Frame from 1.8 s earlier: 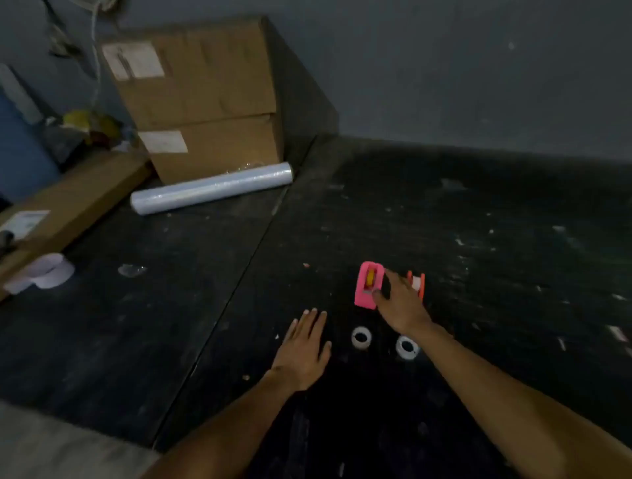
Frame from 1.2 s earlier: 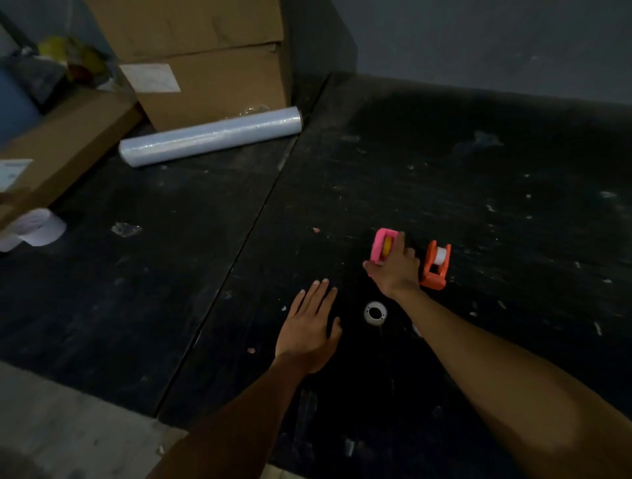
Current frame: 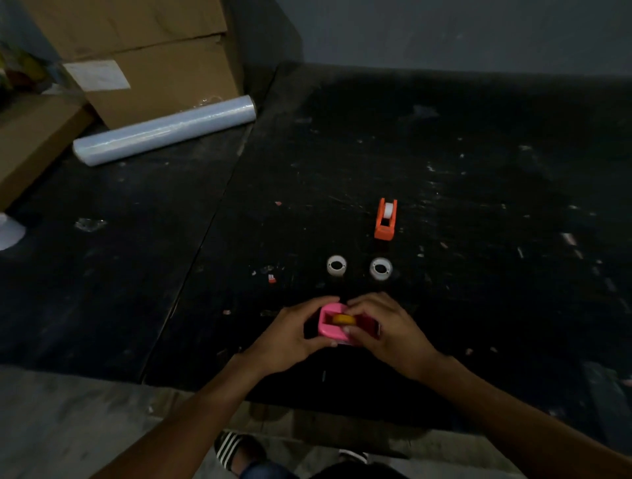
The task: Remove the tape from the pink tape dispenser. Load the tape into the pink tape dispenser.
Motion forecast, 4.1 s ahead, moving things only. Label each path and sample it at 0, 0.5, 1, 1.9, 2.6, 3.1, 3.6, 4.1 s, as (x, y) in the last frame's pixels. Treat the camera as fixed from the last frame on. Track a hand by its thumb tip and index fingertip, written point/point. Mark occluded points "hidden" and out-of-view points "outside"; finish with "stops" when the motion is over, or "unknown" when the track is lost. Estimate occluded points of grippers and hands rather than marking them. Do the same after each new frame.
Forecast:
pink tape dispenser: (342, 324) (337, 330) (321, 321) (337, 324) stops
yellowish tape roll: (344, 319) (340, 320) (354, 299) (375, 304) (397, 324) stops
clear tape roll: (381, 269) (381, 269) (381, 269) (381, 269) (381, 269) (375, 273) (361, 296) (357, 305)
small clear plastic spindle: hidden hidden (353, 300) (360, 300) (298, 288) (311, 288) (350, 295) (353, 304)
left hand: (337, 343)/(338, 295) (334, 343)/(337, 298) (309, 332)/(311, 287) (360, 307)/(363, 292) (300, 289)/(299, 279) (312, 289)/(311, 278) (347, 297)/(348, 284) (346, 309)/(352, 295)
right hand: (346, 331)/(341, 316) (343, 328)/(338, 312) (357, 298)/(353, 293) (376, 301)/(373, 303) (387, 273)/(396, 265) (368, 278)/(367, 261) (365, 299)/(361, 278) (360, 304)/(353, 286)

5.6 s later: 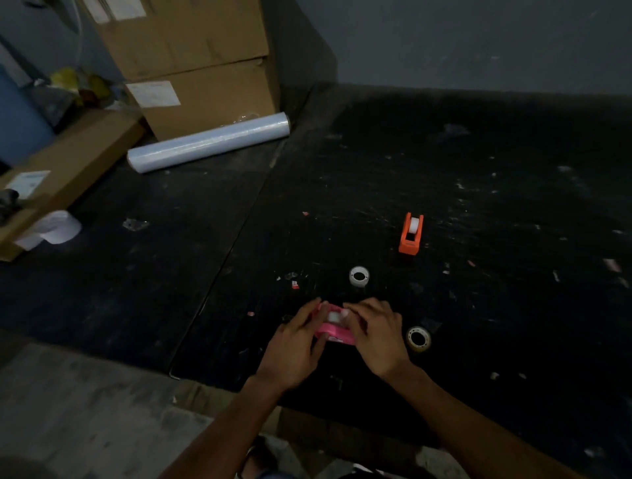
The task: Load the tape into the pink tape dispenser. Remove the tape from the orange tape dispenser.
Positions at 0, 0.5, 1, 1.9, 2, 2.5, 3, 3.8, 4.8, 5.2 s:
pink tape dispenser: (336, 326) (339, 326) (344, 326) (333, 303) (344, 280) (365, 227) (356, 225) (360, 232) stops
orange tape dispenser body: (412, 235) (412, 235) (412, 235) (412, 235) (412, 235) (412, 235) (412, 235) (419, 226) (374, 327) (387, 324)
orange dispenser side cover: (404, 233) (404, 233) (404, 233) (404, 233) (404, 233) (404, 233) (404, 233) (408, 222) (364, 321) (328, 327)
clear tape roll: (335, 317) (336, 318) (337, 319) (341, 302) (354, 281) (373, 219) (360, 218) (361, 225) stops
white tape roll: (414, 225) (414, 225) (414, 225) (414, 225) (414, 225) (414, 225) (414, 225) (421, 226) (373, 310) (384, 306)
left hand: (325, 333)/(328, 301) (328, 336)/(325, 300) (325, 332)/(326, 302) (307, 295)/(303, 272) (312, 291)/(308, 268) (320, 279)/(317, 257) (319, 279)/(316, 256) (321, 278)/(316, 256) (369, 317)/(364, 294) (338, 323)/(332, 298)
right hand: (345, 309)/(340, 301) (349, 313)/(345, 313) (369, 324)/(366, 323) (333, 319)/(335, 276) (341, 296)/(353, 255) (355, 227)/(381, 214) (348, 221)/(380, 210) (401, 236)/(429, 217) (378, 310)/(369, 285) (389, 306)/(384, 280)

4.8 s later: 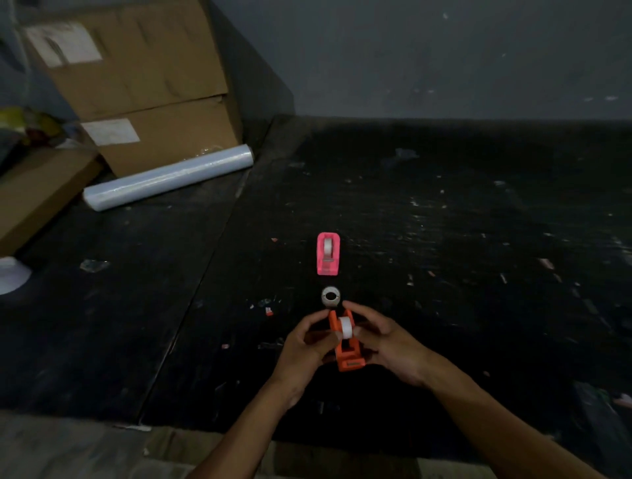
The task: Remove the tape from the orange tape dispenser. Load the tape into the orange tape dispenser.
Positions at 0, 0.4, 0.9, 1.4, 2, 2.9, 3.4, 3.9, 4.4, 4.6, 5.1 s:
orange tape dispenser body: (349, 344) (361, 339) (358, 341) (345, 349) (402, 303) (408, 314) (377, 315) (370, 316) (370, 319) (364, 323) (367, 317)
orange dispenser side cover: (337, 339) (303, 349) (281, 347) (295, 331) (295, 331) (295, 331) (295, 331) (295, 331) (295, 331) (295, 331) (287, 349)
clear tape roll: (331, 296) (331, 296) (331, 296) (331, 296) (331, 296) (339, 295) (349, 295) (359, 297) (360, 302) (360, 305) (364, 301)
white tape roll: (346, 327) (356, 322) (351, 325) (335, 333) (334, 368) stops
left hand: (343, 334)/(336, 313) (314, 344)/(306, 320) (293, 343)/(285, 316) (337, 333)/(336, 321) (336, 369)/(343, 350) (347, 296)/(353, 294) (351, 292)/(350, 285) (365, 302)/(359, 276) (365, 314)/(368, 290) (366, 317)/(366, 293) (297, 349)/(294, 310)
right hand: (351, 327)/(340, 303) (361, 322)/(354, 297) (358, 326)/(353, 304) (347, 335)/(342, 318) (409, 296)/(408, 282) (416, 305)/(414, 292) (383, 304)/(381, 290) (375, 304)/(375, 286) (375, 310)/(371, 287) (368, 312)/(365, 287) (372, 309)/(370, 285)

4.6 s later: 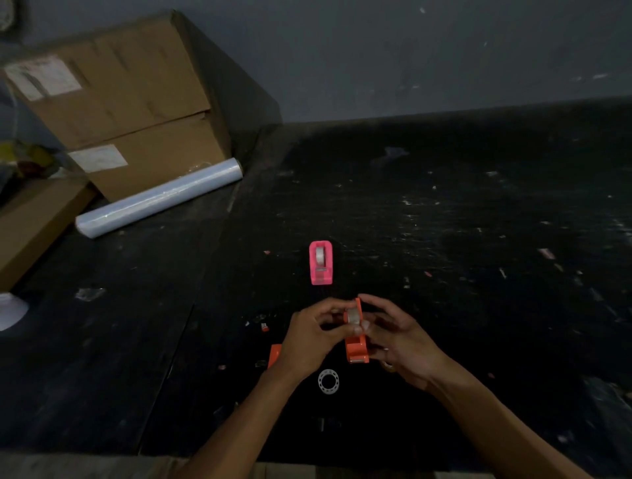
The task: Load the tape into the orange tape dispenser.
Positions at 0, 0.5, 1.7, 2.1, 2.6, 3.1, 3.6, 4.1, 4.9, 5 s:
orange tape dispenser body: (357, 335) (360, 328) (343, 344) (340, 348) (331, 339) (319, 334) (313, 345) stops
orange dispenser side cover: (275, 356) (276, 371) (322, 347) (318, 349) (314, 340) (311, 345) (310, 352) (313, 351) stops
clear tape roll: (353, 316) (357, 311) (340, 326) (335, 328) (324, 321) (310, 329) (309, 335) stops
left hand: (358, 329)/(357, 303) (293, 365)/(288, 325) (331, 338)/(325, 305) (330, 342)/(322, 312) (328, 335)/(313, 310) (302, 343)/(293, 313) (306, 345)/(306, 321) (301, 348)/(298, 323) stops
right hand: (360, 323)/(356, 297) (365, 320)/(361, 294) (348, 333)/(341, 305) (342, 335)/(335, 308) (330, 326)/(330, 304) (331, 350)/(316, 301) (311, 331)/(308, 327) (330, 327)/(322, 328) (337, 335)/(342, 324) (342, 334)/(343, 322)

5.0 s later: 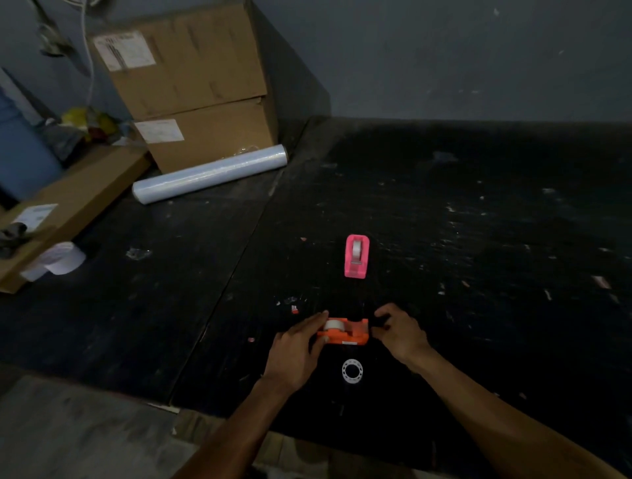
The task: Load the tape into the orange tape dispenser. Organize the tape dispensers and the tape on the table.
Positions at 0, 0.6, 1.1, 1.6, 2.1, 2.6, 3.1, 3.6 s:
orange tape dispenser body: (346, 331) (339, 329) (405, 280) (391, 251) (391, 257) stops
orange dispenser side cover: (345, 339) (336, 337) (396, 278) (385, 249) (384, 255) stops
yellowish tape roll: (418, 356) (418, 356) (418, 356) (418, 356) (418, 356) (418, 356) (405, 349) (309, 264)
clear tape roll: (335, 325) (334, 325) (407, 274) (391, 248) stops
white tape roll: (352, 371) (352, 371) (352, 371) (352, 371) (352, 371) (352, 371) (344, 357) (283, 266)
left hand: (325, 336)/(326, 309) (302, 325)/(299, 298) (335, 298)/(327, 276) (333, 300)/(327, 277) (333, 300)/(328, 277) (334, 325)/(338, 314) (342, 366)/(345, 347) (282, 274)/(284, 256)
right hand: (370, 328)/(373, 317) (345, 341)/(342, 308) (395, 290)/(410, 288) (379, 260)/(399, 258) (397, 260)/(416, 259) (408, 366)/(420, 335) (401, 367)/(407, 339) (307, 273)/(312, 255)

